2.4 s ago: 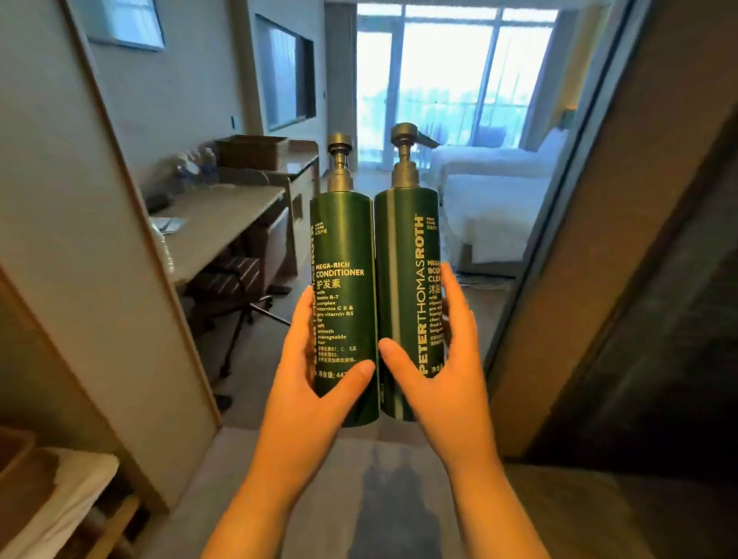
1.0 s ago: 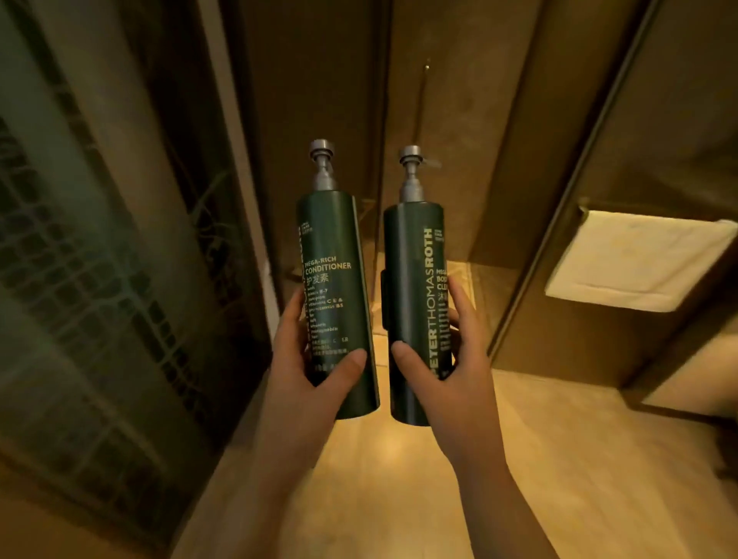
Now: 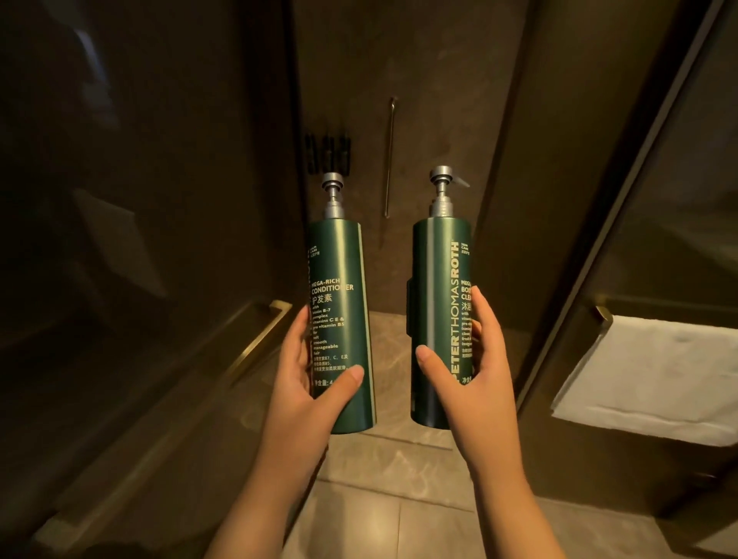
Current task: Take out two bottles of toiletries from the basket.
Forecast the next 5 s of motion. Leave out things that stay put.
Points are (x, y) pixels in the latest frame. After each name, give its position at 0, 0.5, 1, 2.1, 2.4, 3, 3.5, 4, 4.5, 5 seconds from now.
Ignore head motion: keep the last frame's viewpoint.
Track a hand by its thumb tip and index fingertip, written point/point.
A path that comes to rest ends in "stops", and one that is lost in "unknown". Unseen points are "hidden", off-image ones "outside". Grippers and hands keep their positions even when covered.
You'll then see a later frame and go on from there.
green conditioner pump bottle: (339, 311) (353, 201) (390, 155) (305, 110) (272, 100) (228, 93) (211, 94) (205, 94) (186, 95) (175, 96)
green body cleanser pump bottle: (442, 309) (395, 199) (417, 150) (320, 107) (279, 101) (230, 94) (218, 97) (212, 95) (199, 93) (195, 94)
left hand: (358, 370)/(312, 300) (366, 245)/(343, 211) (396, 188)/(376, 164) (314, 134)/(295, 114) (283, 124)/(264, 100) (240, 121)/(227, 88) (223, 124)/(213, 91) (220, 131)/(213, 96) (205, 133)/(197, 103) (200, 136)/(188, 112)
right hand: (420, 349)/(475, 283) (388, 236)/(420, 199) (410, 178)/(428, 152) (318, 126)/(323, 105) (280, 119)/(281, 95) (241, 116)/(234, 87) (229, 119)/(221, 91) (227, 123)/(227, 109) (218, 123)/(214, 111) (219, 124)/(207, 112)

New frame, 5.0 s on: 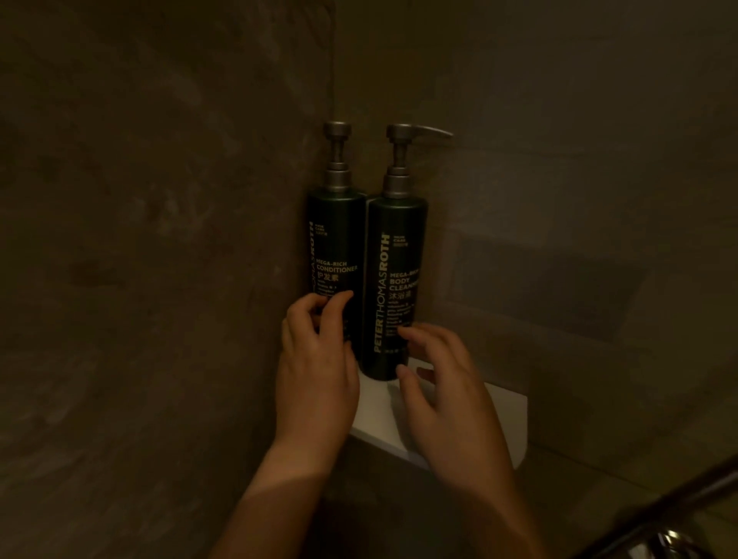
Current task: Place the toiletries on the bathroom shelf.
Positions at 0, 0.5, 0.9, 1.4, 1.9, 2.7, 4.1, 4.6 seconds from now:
left hand: (346, 346)/(342, 294) (336, 440)/(332, 390) outside unknown
right hand: (396, 361)/(394, 319) (349, 450)/(334, 407) outside/(113, 558) unknown

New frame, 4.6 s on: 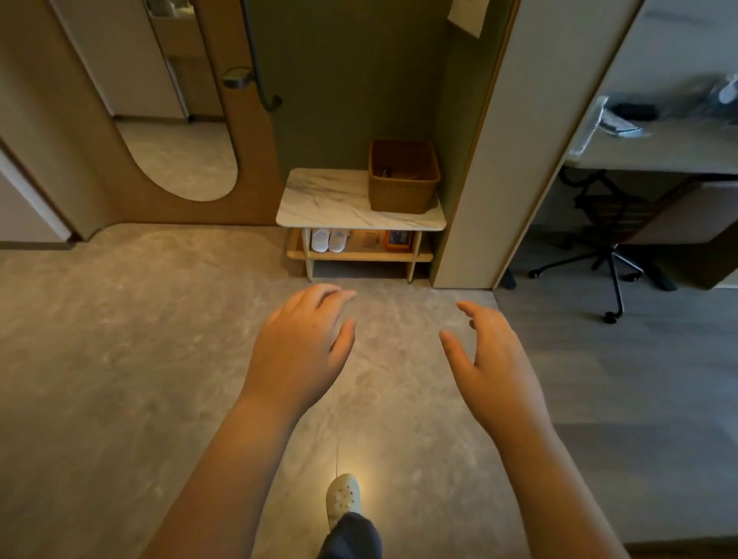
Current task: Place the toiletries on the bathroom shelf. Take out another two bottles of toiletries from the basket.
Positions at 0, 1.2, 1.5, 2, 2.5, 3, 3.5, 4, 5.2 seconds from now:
green shampoo pump bottle: hidden (383, 183) (383, 183) (383, 183) (383, 183) (383, 183) (385, 181) (388, 185) (383, 95)
small blue bottle with white pump: hidden (417, 187) (417, 187) (417, 187) (417, 187) (417, 187) (415, 186) (414, 186) (407, 96)
left hand: (350, 321)/(350, 296) (401, 117)/(401, 109) (392, 113)/(391, 106) (384, 106)/(383, 100) (390, 138)/(387, 131) (394, 167)/(390, 162) (389, 182)/(384, 171) (394, 183)/(385, 172) (385, 93)/(380, 67)
right hand: (443, 328)/(458, 292) (429, 117)/(434, 111) (417, 114)/(422, 108) (406, 107)/(412, 102) (409, 143)/(417, 138) (408, 175)/(415, 170) (410, 184)/(417, 178) (408, 184)/(415, 177) (397, 94)/(412, 79)

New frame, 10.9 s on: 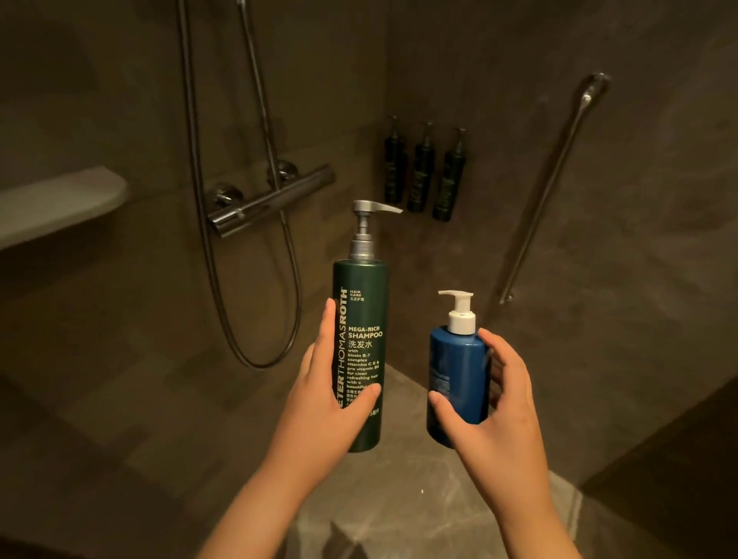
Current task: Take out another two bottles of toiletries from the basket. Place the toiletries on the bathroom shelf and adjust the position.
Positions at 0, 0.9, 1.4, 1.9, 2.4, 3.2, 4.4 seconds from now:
green shampoo pump bottle: (359, 340) (187, 205) outside outside outside outside outside
small blue bottle with white pump: (458, 378) (274, 204) (125, 109) (83, 116) (87, 113) (65, 119) (55, 121)
left hand: (379, 382)/(329, 296) (230, 241)/(123, 166) (79, 132)/outside (56, 137)/outside (61, 132)/outside (71, 171)/(11, 121) outside
right hand: (429, 400)/(475, 333) (263, 244)/(263, 162) (113, 146)/(113, 56) (77, 165)/(75, 73) (84, 166)/(91, 67) (107, 171)/(78, 133) outside

